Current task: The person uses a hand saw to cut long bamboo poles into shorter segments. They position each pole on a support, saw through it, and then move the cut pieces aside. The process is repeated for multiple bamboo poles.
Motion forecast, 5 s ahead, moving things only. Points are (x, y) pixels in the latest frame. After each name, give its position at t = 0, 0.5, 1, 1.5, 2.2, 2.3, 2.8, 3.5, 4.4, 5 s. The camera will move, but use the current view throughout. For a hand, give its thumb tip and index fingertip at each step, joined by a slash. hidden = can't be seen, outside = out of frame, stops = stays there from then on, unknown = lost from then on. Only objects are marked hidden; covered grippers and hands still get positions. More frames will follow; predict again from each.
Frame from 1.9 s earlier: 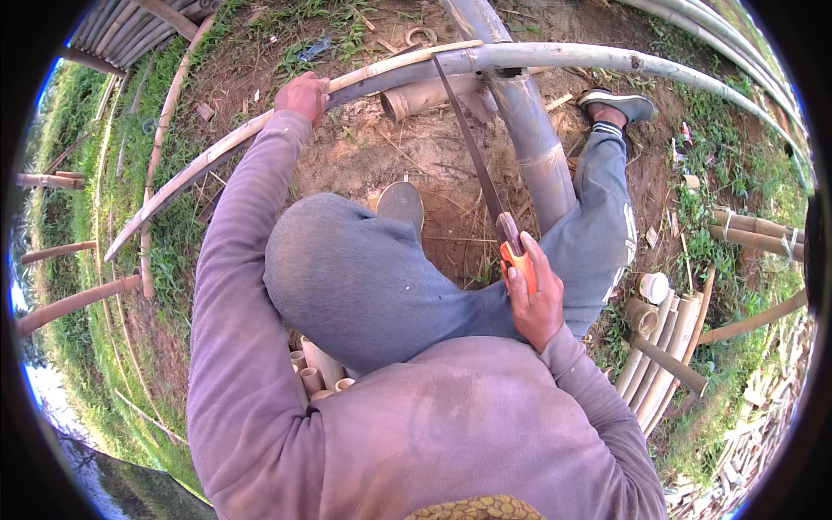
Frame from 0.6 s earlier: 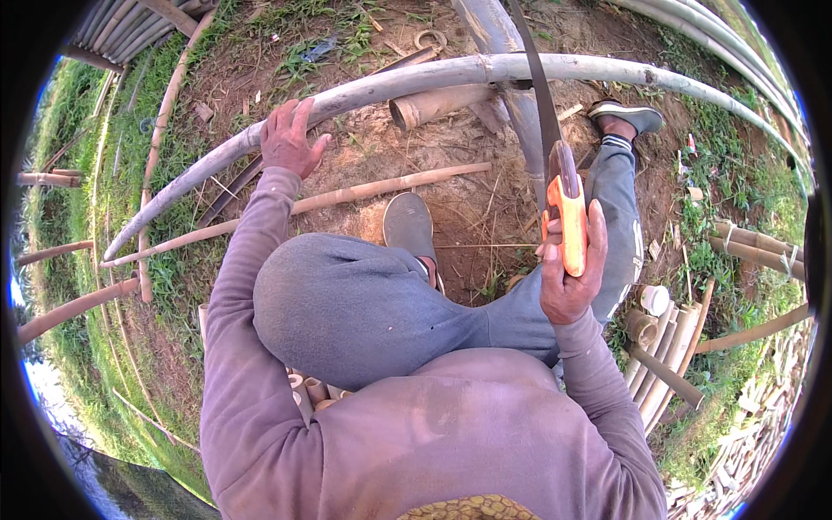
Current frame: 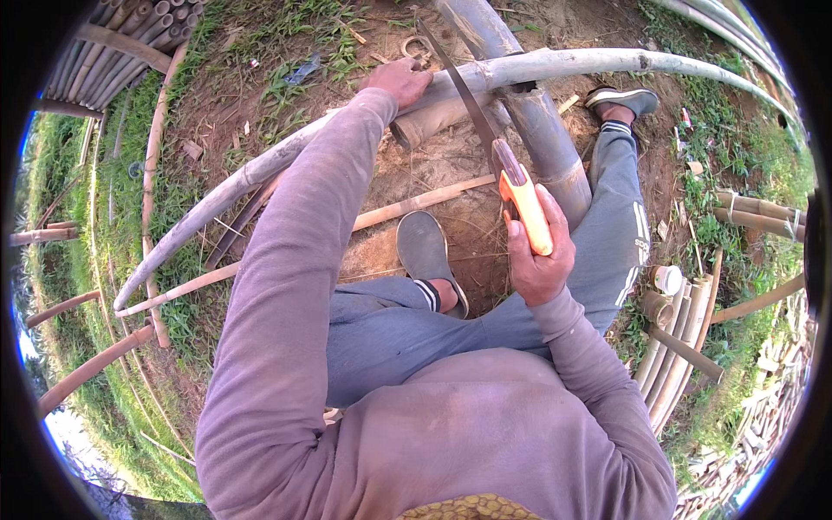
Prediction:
hand saw with orange handle: (495, 146) (497, 152) (499, 170) (504, 185) (465, 105) (470, 110) (458, 85) (470, 106) (507, 178) (469, 96)
long bamboo pole: (478, 75) (479, 77) (474, 78) (476, 80) (479, 73) (488, 73) (488, 75) (488, 72) (491, 76) (496, 73)
left hand: (428, 77)/(412, 70) (440, 77)/(418, 77) (440, 77)/(417, 77) (444, 77)/(421, 78) (290, 179)/(267, 145) (290, 173)/(267, 148) (291, 170)/(269, 146) (280, 173)/(267, 149) stops
right hand: (512, 225)/(541, 188) (514, 232)/(543, 194) (517, 243)/(539, 204) (520, 251)/(540, 215) (481, 158)/(501, 127) (490, 176)/(510, 146) (476, 142)/(496, 114) (497, 161)/(511, 134) (535, 245)/(552, 210) (498, 152)/(511, 127)

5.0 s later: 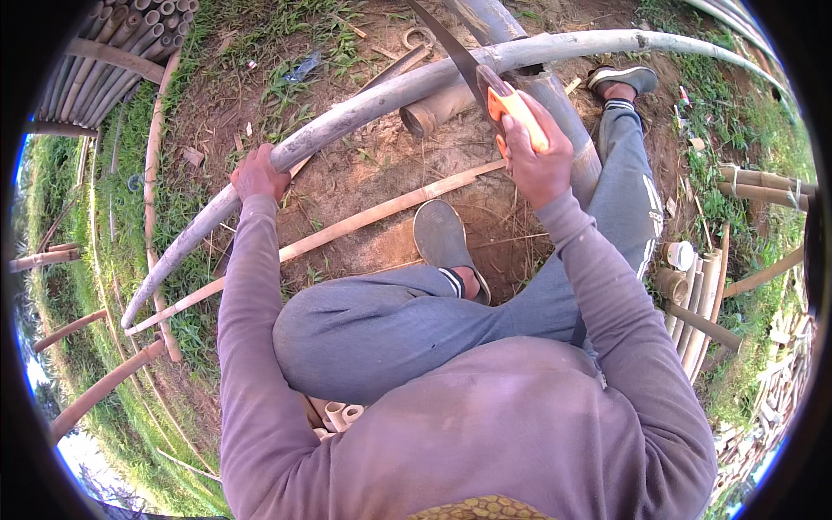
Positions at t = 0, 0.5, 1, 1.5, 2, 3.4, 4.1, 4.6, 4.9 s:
hand saw with orange handle: (478, 78) (485, 95) (510, 140) (529, 177) (535, 181) (477, 78) (547, 136) stops
long bamboo pole: (494, 58) (491, 61) (489, 61) (485, 61) (484, 62) (486, 55) (496, 40) (503, 50) (507, 48)
left hand: (285, 176)/(271, 152) (285, 175)/(271, 149) (282, 179)/(269, 153) (281, 179)/(268, 153) (279, 180)/(267, 154) (280, 176)/(267, 150) (288, 153)/(275, 127) (332, 150)/(307, 105) (446, 100)/(431, 51)
right hand: (512, 132)/(521, 107) (522, 148)/(532, 121) (536, 185)/(549, 153) (555, 226)/(564, 193) (558, 235)/(567, 203) (500, 121)/(513, 95) (573, 208)/(589, 175) (575, 227)/(587, 189) (569, 226)/(591, 184)

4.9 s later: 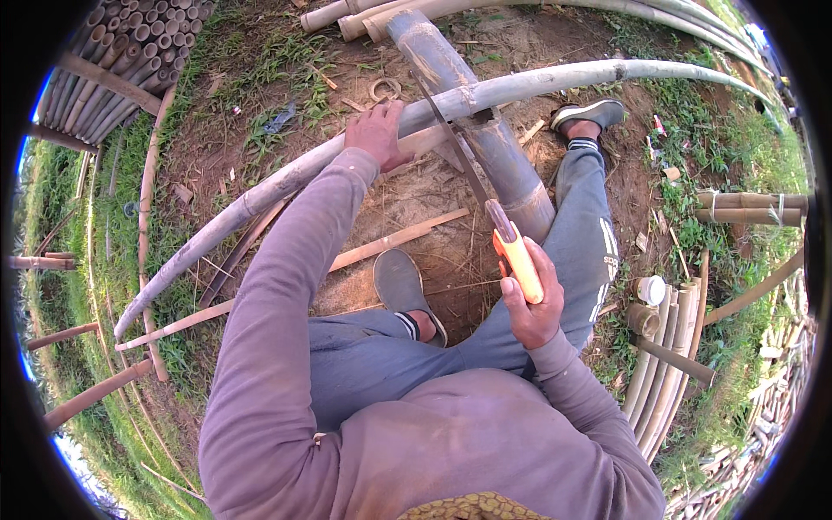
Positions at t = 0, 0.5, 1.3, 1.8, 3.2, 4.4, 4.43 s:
hand saw with orange handle: (486, 198) (469, 140) (448, 157) (443, 119) (435, 64) (442, 102) (452, 126)
long bamboo pole: (465, 100) (453, 56) (451, 67) (447, 65) (456, 62) (446, 69) (445, 70)
left hand: (406, 154)/(393, 106) (384, 102)/(378, 73) (381, 102)/(379, 81) (377, 103)/(372, 85) (383, 103)/(378, 80) (379, 101)/(373, 78) (377, 101)/(371, 78)
right hand: (503, 281)/(530, 239) (499, 234)/(527, 195) (497, 228)/(512, 195) (473, 196)/(490, 165) (446, 131)/(463, 104) (453, 170)/(471, 137) (463, 199)/(482, 164)

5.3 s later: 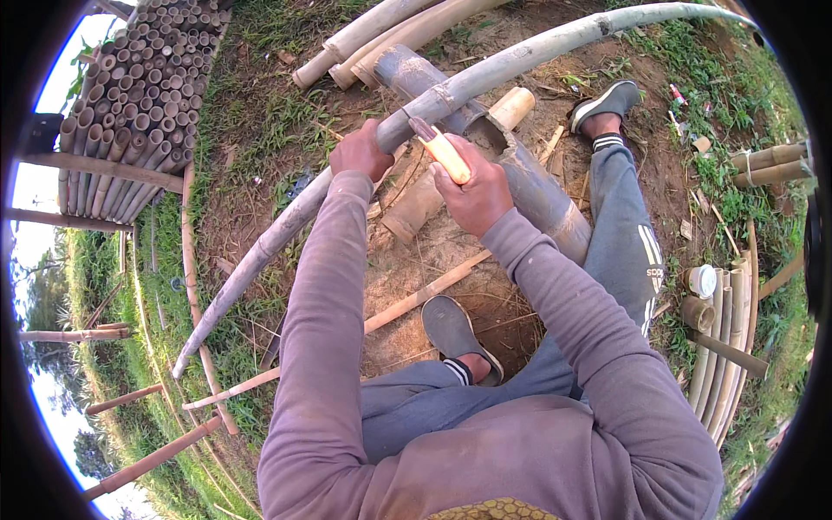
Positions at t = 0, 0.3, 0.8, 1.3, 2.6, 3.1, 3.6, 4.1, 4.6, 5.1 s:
hand saw with orange handle: (421, 130) (491, 224) (442, 167) (465, 230) (491, 228) (491, 228) (491, 228) (453, 257) (469, 255) (469, 255)
long bamboo pole: (445, 96) (437, 101) (443, 100) (558, 33) (558, 33) (558, 33) (558, 33) (640, 23) (639, 28) (381, 248)
short grey bamboo segment: hidden hidden hidden (293, 290) (314, 420) outside outside hidden hidden hidden
left hand: (388, 153)/(374, 130) (383, 160)/(371, 136) (385, 161)/(374, 135) (401, 248)/(390, 209) (304, 477)/(304, 457) outside (357, 513)/outside (442, 136)/(437, 86) (382, 183)/(374, 132) (191, 412)/(169, 420)
right hand: (438, 172)/(449, 138) (510, 286)/(526, 246) (462, 210)/(476, 172) (486, 310)/(489, 247) outside (295, 473)/(283, 448) (493, 226)/(491, 213) (500, 312)/(498, 295) (520, 248)/(519, 237) (507, 80)/(477, 91)

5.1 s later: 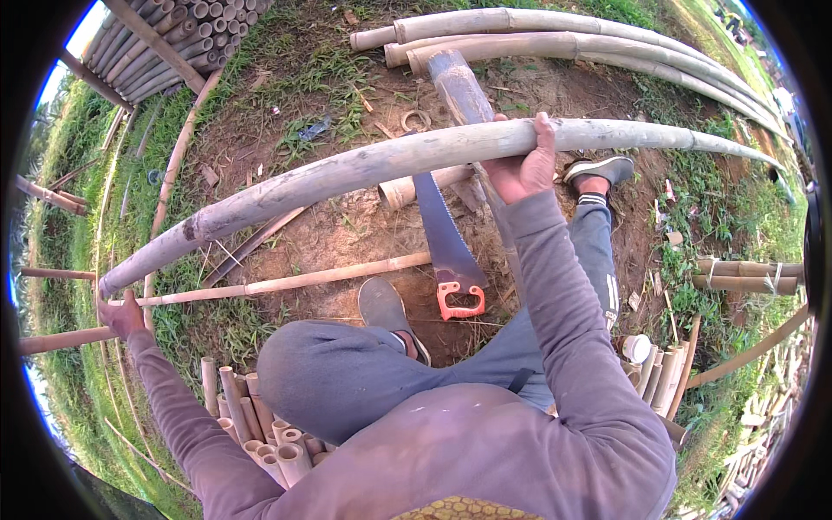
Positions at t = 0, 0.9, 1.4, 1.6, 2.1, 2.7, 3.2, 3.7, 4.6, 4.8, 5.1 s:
hand saw with orange handle: (446, 247) (464, 242) (461, 241) (458, 238) (446, 239) stops
long bamboo pole: (455, 144) (376, 151) (292, 187) (292, 187) (292, 187) (292, 187) (292, 187) (292, 187) (542, 149) (549, 153) (555, 158)
thin split bamboo strip: (279, 283) (279, 283) (277, 287) (273, 293) (258, 275) (269, 230) (273, 232) (287, 224) (347, 174) (351, 171) (352, 166)
left hand: (128, 287)/(103, 286) (192, 197)/(201, 201) (336, 275)/(324, 258) (315, 290)/(308, 276) (289, 280)/(279, 270) (322, 234)/(309, 229) (329, 234)/(316, 231) (345, 228)/(333, 221) (339, 183)/(339, 164) (341, 181)/(341, 162) (346, 176)/(345, 159)
right hand: (545, 114)/(517, 114) (461, 312)/(462, 298) (456, 306)/(463, 298) (458, 303)/(462, 294) (413, 265)/(399, 225) (460, 239)/(450, 214) (464, 239)/(456, 213) (487, 231)/(478, 204) (456, 215)/(459, 191) (454, 322)/(466, 309) (439, 343)/(450, 325)

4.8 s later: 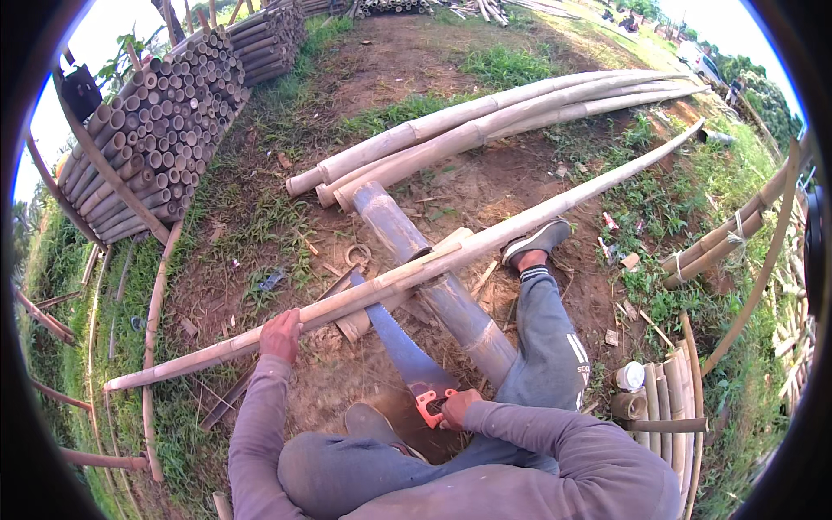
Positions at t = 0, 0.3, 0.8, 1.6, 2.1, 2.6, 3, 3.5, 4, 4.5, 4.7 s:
hand saw with orange handle: (407, 356) (410, 352) (410, 355) (509, 368) (495, 379) (496, 381) (494, 383) (505, 388) (527, 333) (503, 309) (495, 290)
long bamboo pole: (462, 256) (469, 258) (446, 265) (432, 272) (430, 272) (427, 275) (432, 272) (428, 272) (422, 274) (428, 265) (422, 233)
thin split bamboo strip: (307, 316) (307, 313) (306, 310) (300, 313) (302, 311) (302, 312) (301, 310) (298, 312) (315, 412) stops
left hand: (300, 328)/(295, 310) (303, 322)/(299, 307) (303, 321)/(300, 306) (295, 322)/(292, 307) (296, 321)/(292, 306) (295, 321)/(293, 306) (294, 319)/(292, 304) (292, 324)/(289, 309) (316, 401)/(306, 377) (385, 302)/(381, 271) (384, 272)/(378, 241)
right hand: (438, 425)/(446, 410) (433, 447)/(440, 429) (421, 429)/(437, 411) (544, 439)/(540, 436) (531, 442)/(529, 439) (531, 440)/(531, 441) (525, 443)/(526, 441) (546, 445)/(541, 448) (536, 408)/(543, 395) (515, 381)/(524, 364) (509, 358)/(516, 345)

